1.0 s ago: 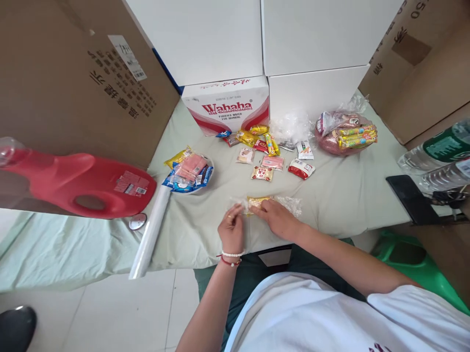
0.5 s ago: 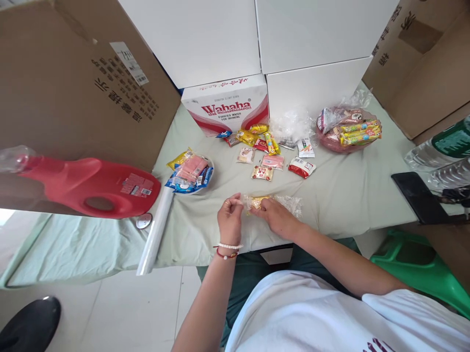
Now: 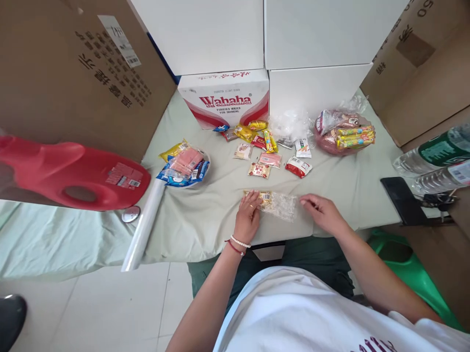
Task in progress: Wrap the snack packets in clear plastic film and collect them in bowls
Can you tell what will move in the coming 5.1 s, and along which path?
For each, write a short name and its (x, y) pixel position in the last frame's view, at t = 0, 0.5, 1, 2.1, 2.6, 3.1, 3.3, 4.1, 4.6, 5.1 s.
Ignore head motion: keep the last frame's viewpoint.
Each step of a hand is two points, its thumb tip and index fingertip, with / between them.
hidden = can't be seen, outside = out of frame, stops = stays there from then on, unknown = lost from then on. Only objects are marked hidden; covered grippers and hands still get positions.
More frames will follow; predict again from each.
yellow snack bundle in clear film: (263, 201) (255, 198) (248, 201) hidden (374, 122) (369, 121) stops
clear plastic film sheet: (352, 105) (352, 105) (352, 105) (352, 105) (352, 105) (344, 113) (307, 204) (271, 215) (267, 220) (263, 221)
left hand: (257, 207)/(265, 201) (259, 210)/(266, 204) (222, 222)/(226, 221) (221, 226)/(220, 215) unknown
right hand: (298, 204)/(294, 203) (266, 198)/(267, 199) (242, 211)/(246, 197) unknown

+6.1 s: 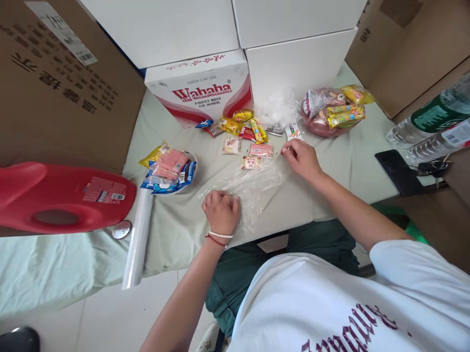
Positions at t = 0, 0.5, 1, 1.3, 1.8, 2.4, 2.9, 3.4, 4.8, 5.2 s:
clear plastic film sheet: (253, 191) (255, 200) (265, 206) (258, 207) (260, 210) stops
red snack packet: (248, 133) (248, 133) (248, 133) (248, 133) (248, 133) (250, 158) (293, 171) (246, 199) (246, 208) (246, 208)
cream snack packet with red print: (252, 162) (252, 162) (252, 162) (252, 162) (252, 162) (252, 162) (252, 162) (252, 162) (252, 199) (254, 196)
left hand: (237, 198)/(234, 206) (243, 204)/(230, 186) (250, 218)/(242, 196) (238, 208)/(233, 192) (243, 206)/(235, 189) (250, 210)/(234, 188) (251, 209)/(237, 188) (252, 212)/(232, 188) (251, 210)/(233, 188) (244, 206)/(233, 188)
right hand: (284, 154)/(282, 155) (277, 197)/(274, 202) (277, 174)/(281, 165) (277, 177)/(274, 172) (262, 140)/(262, 141) (252, 167)/(248, 160) (295, 180)/(286, 171) (253, 208)/(247, 199) (258, 207)/(250, 194) (262, 198)/(249, 188)

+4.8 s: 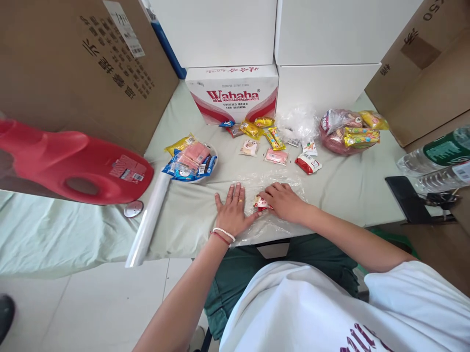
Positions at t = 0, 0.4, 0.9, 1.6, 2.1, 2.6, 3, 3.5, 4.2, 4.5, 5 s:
clear plastic film sheet: (269, 213) (269, 213) (269, 213) (269, 213) (269, 213) (267, 210) (262, 206) (256, 198) (260, 195) (261, 203) (260, 202)
red snack packet: (262, 209) (262, 209) (262, 209) (262, 209) (262, 209) (262, 209) (262, 209) (265, 206) (269, 201) (260, 204) (258, 203)
cream snack packet with red print: (262, 201) (265, 199) (260, 208) (264, 200) (260, 203) (263, 205) (263, 205) (254, 206) (257, 202) stops
left hand: (259, 212)/(244, 188) (253, 207)/(245, 188) (250, 204)/(243, 188) (250, 204)/(245, 188) (245, 202)/(242, 187) (236, 253)/(246, 234) (234, 203)/(236, 206) (227, 193)/(224, 189) (256, 212)/(263, 202) (250, 213)/(259, 208) (239, 197)/(237, 201)
right hand: (266, 209)/(260, 197) (272, 202)/(261, 190) (265, 220)/(250, 202) (272, 203)/(260, 196) (266, 211)/(255, 197) (296, 240)/(288, 229) (287, 197)/(286, 202) (261, 203)/(255, 202) (263, 183)/(261, 175) (267, 209)/(254, 205) (266, 211)/(253, 209)

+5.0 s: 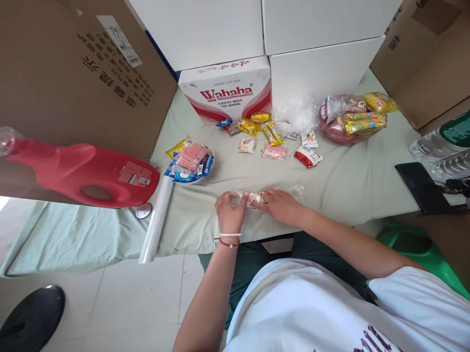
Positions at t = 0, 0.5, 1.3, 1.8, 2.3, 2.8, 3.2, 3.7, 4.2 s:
clear plastic film sheet: (258, 198) (269, 196) (249, 201) (271, 211) (326, 136) (370, 78) (356, 90) (340, 104) hidden
red snack packet: (258, 199) (261, 196) (275, 198) (288, 200) hidden hidden hidden (339, 101) hidden
cream snack packet with red print: (256, 199) (259, 197) (249, 200) (271, 210) hidden hidden hidden (339, 105) hidden
left hand: (237, 195)/(237, 198) (274, 208)/(274, 199) (253, 233)/(260, 227) (270, 215)/(261, 204) (251, 219)/(248, 213) (248, 221)/(251, 217) stops
right hand: (265, 207)/(253, 206) (288, 197)/(283, 191) (241, 206)/(248, 193) (280, 202)/(273, 195) unknown

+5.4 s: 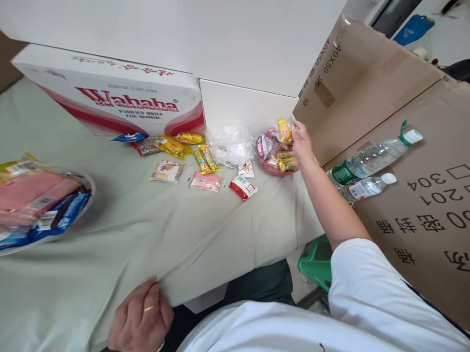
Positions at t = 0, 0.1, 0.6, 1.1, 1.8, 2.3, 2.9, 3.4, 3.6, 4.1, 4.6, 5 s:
yellow snack bundle in clear film: (285, 130) (275, 141) stops
clear plastic film sheet: hidden hidden (229, 146) (217, 145) (210, 246) (213, 253) (211, 258) (215, 255) (206, 257) (208, 259) (192, 265) (200, 262)
left hand: (157, 291)/(164, 282) (158, 291)/(164, 282) (159, 296)/(167, 281) (158, 298)/(165, 287) (198, 256)/(193, 255) (199, 260)/(196, 260) (166, 271)/(157, 273) (197, 274)/(191, 272) (193, 276)/(186, 280) (169, 280)/(161, 280) (161, 300)/(155, 273) (172, 307)/(185, 306)
right hand: (278, 137)/(281, 127) (274, 142)/(276, 132) (268, 137)/(267, 131) (220, 142)/(220, 141) (217, 237)/(216, 233) (220, 241)/(222, 238) (242, 233)/(246, 228) (237, 234)/(241, 229) (244, 224)/(239, 222) (230, 238)/(232, 237) (222, 244)/(228, 243) (224, 235)/(231, 230)

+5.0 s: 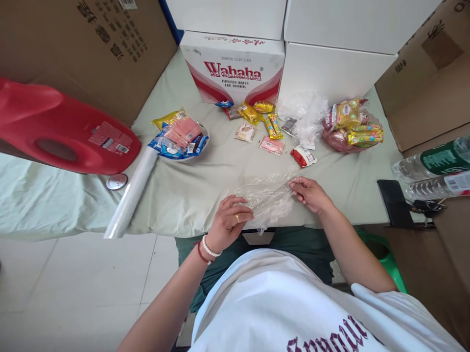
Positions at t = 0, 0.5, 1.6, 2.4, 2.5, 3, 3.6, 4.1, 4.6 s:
small blue snack packet: (224, 104) (224, 104) (224, 104) (224, 104) (224, 104) (224, 104) (224, 104) (217, 104) (276, 114)
left hand: (248, 219)/(256, 221) (232, 208)/(231, 220) (232, 202)/(225, 208) (251, 223)/(246, 230) (245, 229)/(237, 240) (253, 186)/(251, 175) (242, 184)/(240, 167) stops
right hand: (287, 184)/(290, 185) (292, 178)/(295, 173) (252, 202)/(246, 193) (256, 189)/(256, 177) (257, 188)/(257, 178) (254, 191)/(252, 178) (289, 162)/(287, 160) (220, 103)/(221, 103) (275, 100)/(278, 103)

